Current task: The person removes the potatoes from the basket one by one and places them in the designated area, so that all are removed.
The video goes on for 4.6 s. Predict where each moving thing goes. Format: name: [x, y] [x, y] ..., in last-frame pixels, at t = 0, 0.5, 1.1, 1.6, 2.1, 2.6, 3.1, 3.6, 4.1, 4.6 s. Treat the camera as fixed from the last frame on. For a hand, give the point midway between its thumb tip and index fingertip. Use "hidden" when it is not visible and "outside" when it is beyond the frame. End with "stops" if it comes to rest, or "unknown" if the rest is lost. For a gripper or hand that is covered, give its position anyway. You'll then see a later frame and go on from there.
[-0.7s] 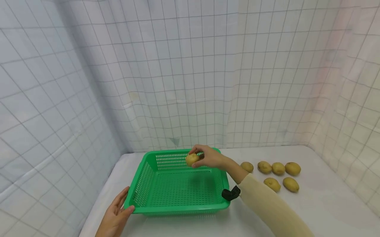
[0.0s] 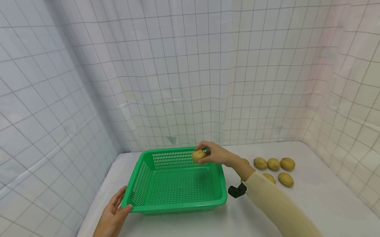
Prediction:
pale yellow potato: [199, 157] [207, 157] [216, 156] [224, 155] [233, 157] [246, 159] [258, 160] [274, 162] [287, 166] [299, 174]
right hand: [190, 157] [199, 158] [208, 156] [215, 155] [225, 157] [237, 158] [249, 158] [264, 160] [278, 165] [290, 173]

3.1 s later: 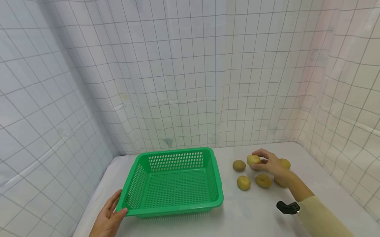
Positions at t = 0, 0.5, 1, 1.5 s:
pale yellow potato: [254, 161] [269, 163] [282, 167] [294, 175]
right hand: [245, 159] [260, 161] [273, 165] [286, 174]

